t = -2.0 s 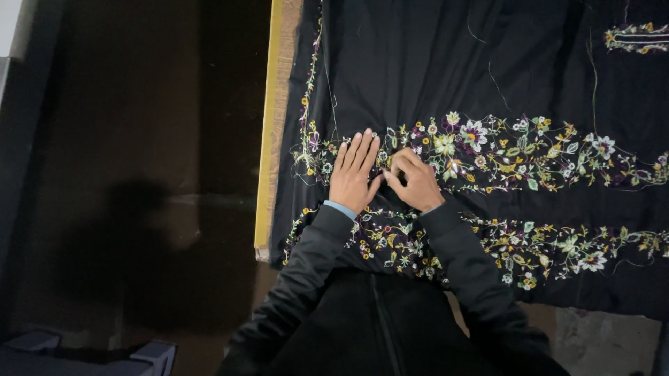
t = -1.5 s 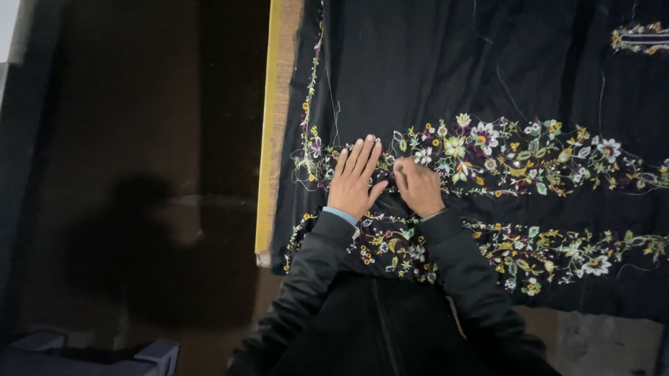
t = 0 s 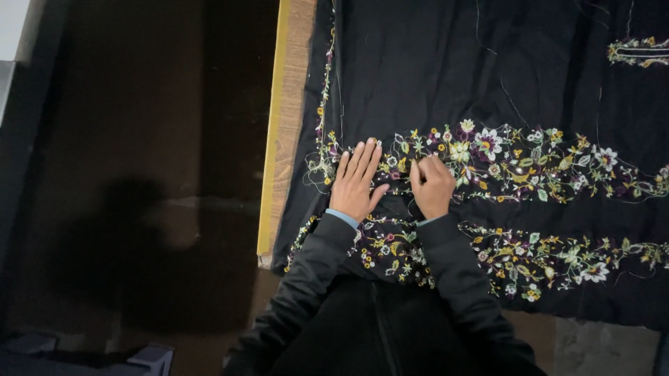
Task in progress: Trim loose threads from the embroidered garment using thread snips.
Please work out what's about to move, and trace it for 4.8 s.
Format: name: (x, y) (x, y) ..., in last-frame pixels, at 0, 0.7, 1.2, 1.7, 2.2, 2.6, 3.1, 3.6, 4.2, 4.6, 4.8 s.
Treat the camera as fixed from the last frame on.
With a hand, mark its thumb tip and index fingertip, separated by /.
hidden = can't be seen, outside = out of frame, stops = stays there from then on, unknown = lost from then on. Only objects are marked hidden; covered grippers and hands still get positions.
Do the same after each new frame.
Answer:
black floral embroidered garment: (488, 143) (488, 148) (447, 142) (486, 154) stops
left hand: (391, 184)/(380, 147) (391, 187)/(380, 149) (369, 189)/(350, 150) (370, 174)/(356, 144) (384, 159)/(390, 131) (381, 158)/(388, 128) (383, 156)/(386, 126) (382, 155)/(385, 125) (384, 158)/(383, 129) (380, 154)/(379, 123) (373, 156)/(377, 126)
right hand: (418, 161)/(421, 172) (418, 158)/(428, 180) (421, 157)/(420, 165) (397, 150)/(401, 133) (403, 155)/(404, 156) (389, 154)/(389, 155) (423, 164)/(422, 166) (387, 162)/(395, 152) (394, 151)/(392, 154) (412, 169)/(411, 169) (399, 157)/(403, 149)

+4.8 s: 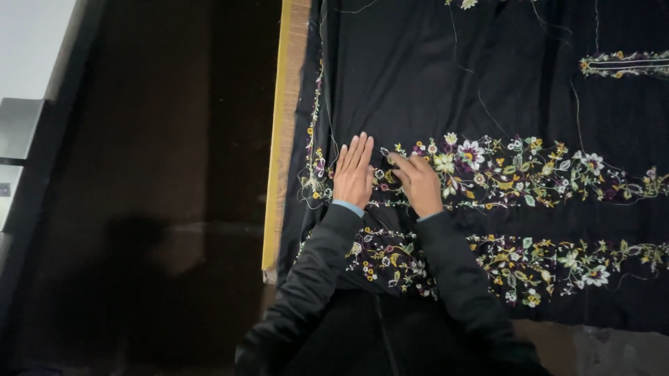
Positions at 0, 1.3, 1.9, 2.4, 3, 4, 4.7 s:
left hand: (369, 164)/(370, 137) (373, 165)/(367, 137) (372, 165)/(367, 138) (386, 181)/(388, 159) (384, 184)/(387, 153) (372, 182)/(358, 150) (378, 184)/(356, 150)
right hand: (393, 163)/(398, 156) (404, 200)/(405, 204) (391, 172)/(392, 172) (393, 178)/(399, 172) (385, 180)/(397, 186) (390, 181)/(395, 176) (415, 190)/(418, 187)

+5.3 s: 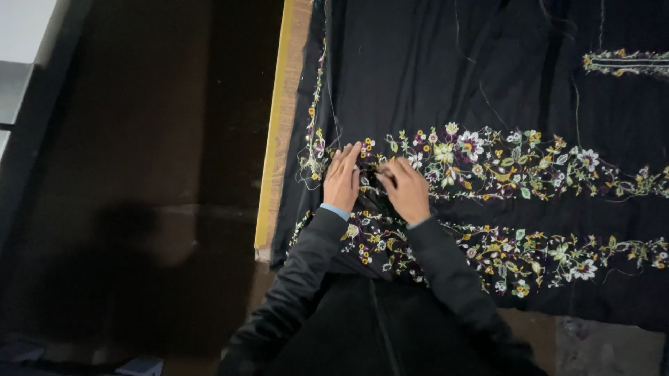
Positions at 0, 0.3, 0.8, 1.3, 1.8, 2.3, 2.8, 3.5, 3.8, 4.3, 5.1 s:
left hand: (355, 166)/(358, 142) (350, 169)/(352, 144) (360, 173)/(356, 144) (366, 175)/(357, 143) (363, 174)/(354, 144) (360, 173)/(353, 145) (361, 174)/(359, 148) (350, 168)/(353, 145) (344, 167)/(352, 148) (332, 162)/(341, 145) (327, 165)/(338, 145)
right hand: (375, 175)/(382, 171) (368, 166)/(371, 165) (366, 172)/(375, 173) (407, 182)/(412, 190) (372, 219)/(366, 218) (380, 190)/(385, 180) (381, 192)/(392, 197) (486, 200)/(483, 208) (426, 185)/(418, 194) (385, 194)/(394, 196) (454, 243)/(460, 245)

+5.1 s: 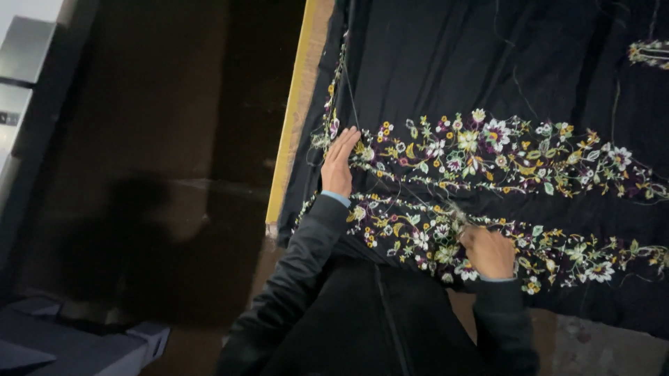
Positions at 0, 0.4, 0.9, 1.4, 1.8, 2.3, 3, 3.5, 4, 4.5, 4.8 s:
black floral embroidered garment: (495, 135) (495, 135) (495, 135) (495, 135) (495, 135) (492, 143) (503, 136) (507, 146) (507, 153) (508, 137) (510, 140)
tangle of loose pale threads: (457, 217) (444, 209) (425, 198) (417, 241) hidden hidden hidden hidden hidden hidden hidden
left hand: (344, 154)/(358, 134) (352, 152)/(358, 136) (351, 156)/(354, 134) (346, 154)/(347, 129) (342, 154)/(340, 128) (341, 109)/(340, 85) (361, 80)/(377, 54) (387, 53)/(383, 55) (379, 55)/(377, 58) (343, 101)/(353, 90) (426, 190)/(415, 148)
right hand: (467, 242)/(472, 244) (435, 196)/(428, 203) (404, 229)/(408, 239) (397, 193)/(392, 178) (357, 158)/(357, 145) (369, 164)/(358, 166) (392, 183)/(393, 194) (417, 144)/(411, 169) (407, 124)/(394, 128) (428, 148)/(421, 161) (420, 170)/(402, 163)

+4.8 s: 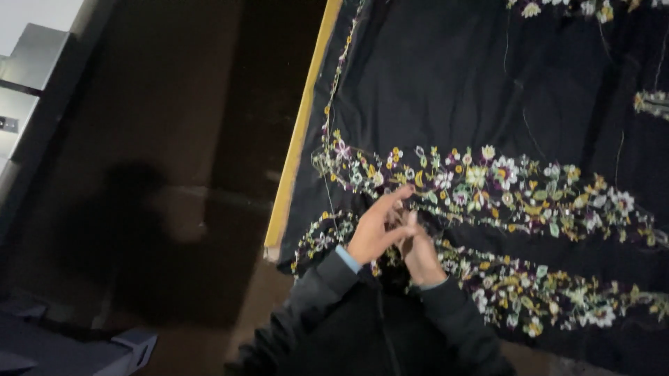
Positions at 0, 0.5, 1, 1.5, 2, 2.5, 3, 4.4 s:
left hand: (416, 224)/(409, 183) (365, 199)/(363, 201) (342, 163)/(330, 143) (341, 163)/(329, 141) (374, 174)/(378, 161) (388, 189)/(390, 162) (390, 193)/(392, 159) (392, 196)/(396, 170)
right hand: (412, 206)/(395, 195) (423, 205)/(421, 198) (360, 170)/(356, 167) (406, 209)/(397, 214) (403, 201)/(402, 191) (398, 177)/(398, 175) (408, 184)/(410, 179) (407, 209)/(410, 208)

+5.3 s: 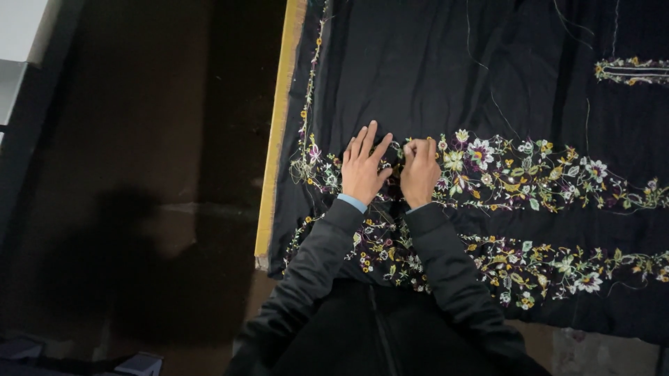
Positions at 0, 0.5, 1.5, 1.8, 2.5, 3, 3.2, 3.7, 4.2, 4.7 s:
left hand: (390, 170)/(391, 134) (390, 170)/(387, 132) (388, 171)/(386, 134) (392, 174)/(385, 133) (383, 173)/(383, 135) (389, 172)/(383, 135) (369, 162)/(374, 152) (339, 183)/(347, 162) (326, 183)/(340, 167) (340, 183)/(355, 170)
right hand: (410, 145)/(411, 150) (413, 149)/(409, 150) (397, 146)/(403, 149) (447, 135)/(453, 136) (391, 147)/(400, 150) (440, 148)/(444, 158) (399, 185)/(408, 186) (409, 198)/(406, 204) (372, 210)/(374, 198) (355, 195)/(358, 193)

